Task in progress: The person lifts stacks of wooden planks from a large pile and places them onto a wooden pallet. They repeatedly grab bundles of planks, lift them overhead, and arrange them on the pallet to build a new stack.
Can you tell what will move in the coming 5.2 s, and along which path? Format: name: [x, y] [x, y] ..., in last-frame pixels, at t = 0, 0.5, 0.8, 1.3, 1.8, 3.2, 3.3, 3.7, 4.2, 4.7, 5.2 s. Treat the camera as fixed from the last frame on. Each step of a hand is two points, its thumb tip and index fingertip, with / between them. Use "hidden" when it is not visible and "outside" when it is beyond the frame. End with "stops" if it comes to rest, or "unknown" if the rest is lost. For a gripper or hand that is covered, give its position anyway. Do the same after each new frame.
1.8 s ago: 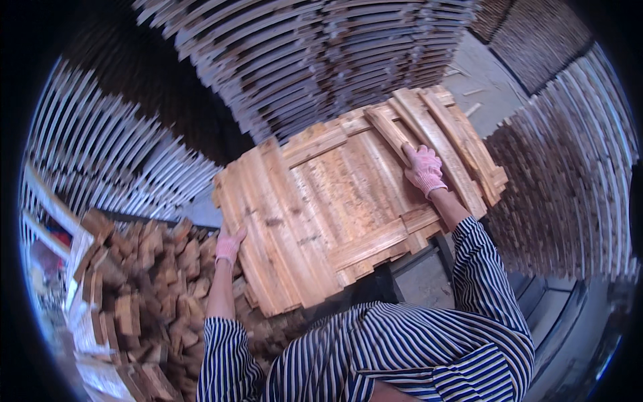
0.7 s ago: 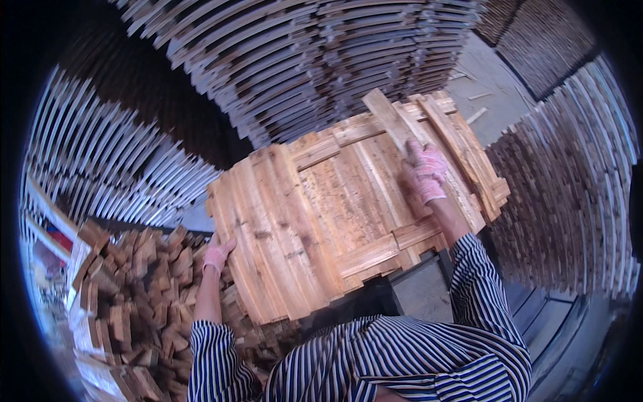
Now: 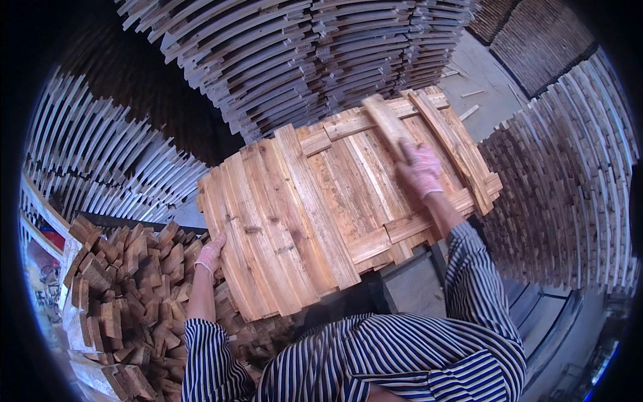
wooden plank: [407, 156] [341, 194] [341, 194] [341, 194] [341, 194] hidden hidden hidden hidden hidden hidden
wooden plank: [453, 150] [457, 146] [422, 152] [361, 186] [339, 194] hidden hidden hidden hidden hidden hidden
bundle of wooden planks: hidden hidden hidden hidden [110, 345] [236, 170] [258, 160] [279, 221] [337, 197] [359, 172] [379, 184]
left hand: [224, 232]/[229, 235] [220, 236]/[223, 238] [217, 240]/[222, 240] [213, 226]/[228, 227] [225, 226]/[218, 236] [198, 210]/[206, 172] [245, 175]/[257, 147] [274, 188]/[293, 194] [332, 162]/[342, 164] [352, 148]/[357, 153] [391, 196]/[369, 166]
right hand: [400, 166]/[404, 141] [433, 142]/[442, 120] [403, 158]/[411, 134] [350, 177]/[356, 157] [285, 183]/[280, 150] [296, 248]/[250, 150] [280, 215]/[275, 136] [366, 196]/[377, 171] [356, 197]/[364, 170] [375, 183]/[379, 160] [370, 165]/[377, 141]

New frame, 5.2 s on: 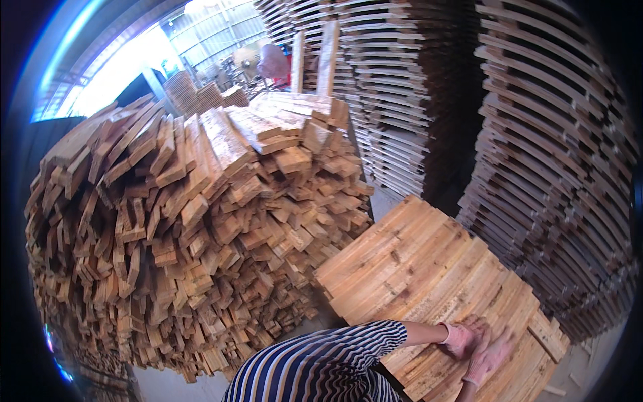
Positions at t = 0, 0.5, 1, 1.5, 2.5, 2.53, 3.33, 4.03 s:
bundle of wooden planks: [286, 113] [286, 113] [294, 110] [265, 122] [351, 160] [355, 167] [479, 230] [479, 337]
left hand: [467, 360]/[487, 331] [338, 261]/[339, 249] [314, 228]/[324, 215] [258, 208]/[245, 191] [295, 177]/[334, 179] [300, 171]/[338, 171] [469, 273]/[479, 269] [508, 333]/[505, 345]
right hand: [489, 330]/[511, 325] [288, 146]/[268, 120] [290, 98]/[293, 99] [235, 119]/[254, 116] [383, 171]/[388, 168] [394, 196]/[399, 181] [447, 297]/[493, 287] [491, 356]/[510, 351]

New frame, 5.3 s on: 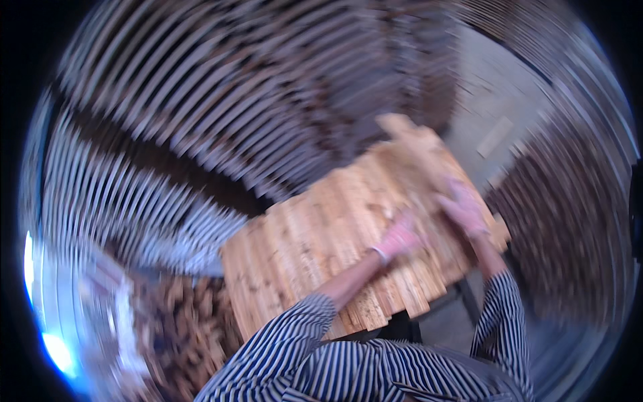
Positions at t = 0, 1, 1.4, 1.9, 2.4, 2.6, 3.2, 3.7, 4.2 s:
bundle of wooden planks: hidden [123, 341] [127, 338] [115, 339] [175, 302] [196, 239] [363, 241] [382, 255] hidden
left hand: [424, 245]/[418, 217] [249, 324]/[251, 314] [145, 329]/[146, 316] [128, 331]/[129, 298] [204, 298]/[209, 272] [251, 278]/[242, 243] [333, 203]/[350, 199] [357, 213]/[377, 218] [403, 192]/[409, 197]
right hand: [437, 200]/[446, 183] [148, 333]/[134, 307] [136, 336]/[131, 317] [133, 328]/[117, 302] [251, 314]/[228, 264] [273, 291]/[252, 241] [374, 248]/[386, 215] [463, 192]/[464, 183] [401, 255]/[425, 227]

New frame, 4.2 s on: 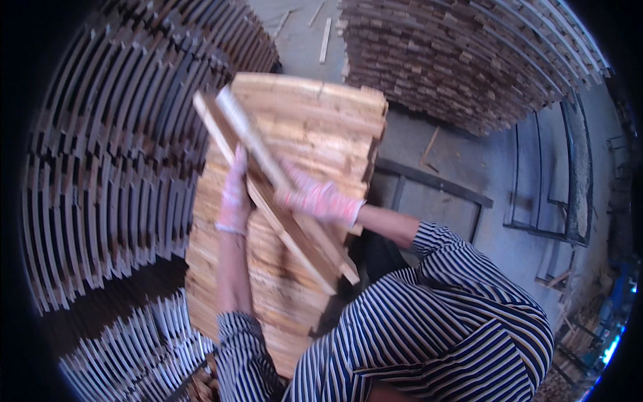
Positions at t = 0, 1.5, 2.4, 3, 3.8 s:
orange-brown wooden plank: [263, 199] [260, 283] [258, 283] [262, 310] [288, 320]
pale wooden plank: [284, 186] [346, 275] [353, 229] [333, 176] hidden
left hand: [235, 151]/[252, 148] [234, 344]/[243, 335] [233, 344]/[239, 334] [278, 314]/[251, 302] [299, 309]/[284, 307]
right hand: [282, 199]/[285, 157] [357, 274]/[350, 258] [347, 218]/[370, 204] [362, 176]/[329, 150] [254, 339]/[218, 335]

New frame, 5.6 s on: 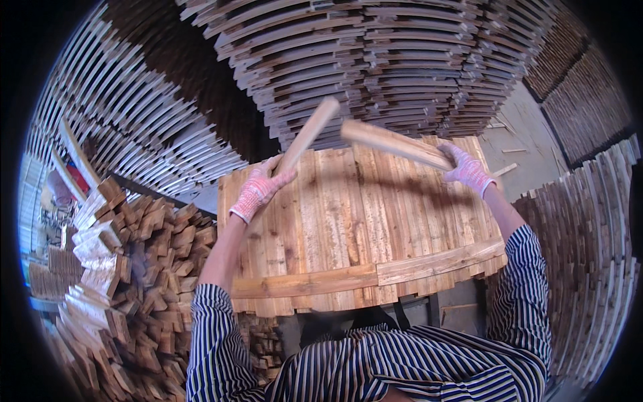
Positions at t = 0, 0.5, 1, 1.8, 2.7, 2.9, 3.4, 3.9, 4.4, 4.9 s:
orange-brown wooden plank: [296, 149] [282, 177] [264, 192] [236, 209] stops
bundle of wooden planks: hidden hidden hidden hidden hidden hidden [84, 281] [98, 269] [138, 268] [172, 189]
left hand: [294, 172]/[285, 160] [306, 189]/[294, 163] [312, 202]/[281, 171] unknown
right hand: [439, 177]/[435, 146] [432, 169]/[421, 143] [427, 168]/[415, 134] unknown

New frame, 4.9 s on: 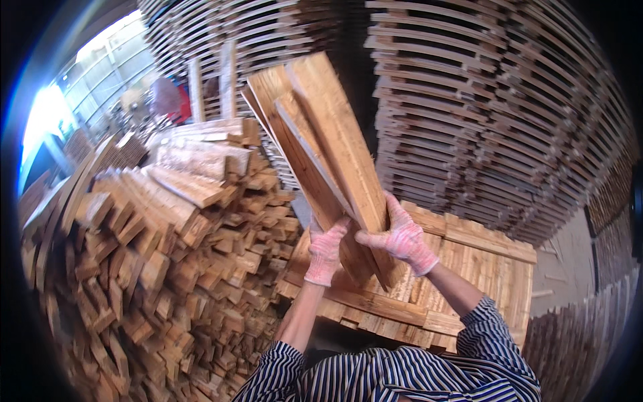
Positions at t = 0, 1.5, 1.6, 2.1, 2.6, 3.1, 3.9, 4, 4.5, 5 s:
bundle of wooden planks: [327, 166] [433, 262] [410, 256] [429, 267] [369, 260] [362, 261] hidden hidden hidden hidden
wooden planks: hidden [341, 255] [322, 248] [316, 245] [317, 244] [312, 246] hidden hidden hidden hidden
wooden plank: hidden hidden [432, 271] [432, 271] [432, 271] [383, 260] hidden hidden hidden hidden
bundle of wooden planks: hidden hidden hidden hidden hidden hidden [57, 212] [57, 212] [50, 214] [105, 140]
left hand: [344, 223]/[336, 205] [354, 249]/[328, 225] [340, 242]/[317, 221] [325, 237]/[317, 220] [327, 235]/[318, 217] [326, 234]/[323, 235] [327, 245]/[309, 227] [292, 269]/[268, 245] unknown
right hand: [358, 245]/[375, 190] [415, 269]/[441, 250] [397, 265]/[422, 246] [404, 261]/[425, 244] [369, 247]/[383, 239] [391, 257]/[407, 246] [298, 204]/[310, 173] [232, 185]/[241, 144] [73, 170]/[89, 168] [88, 142]/[87, 146]

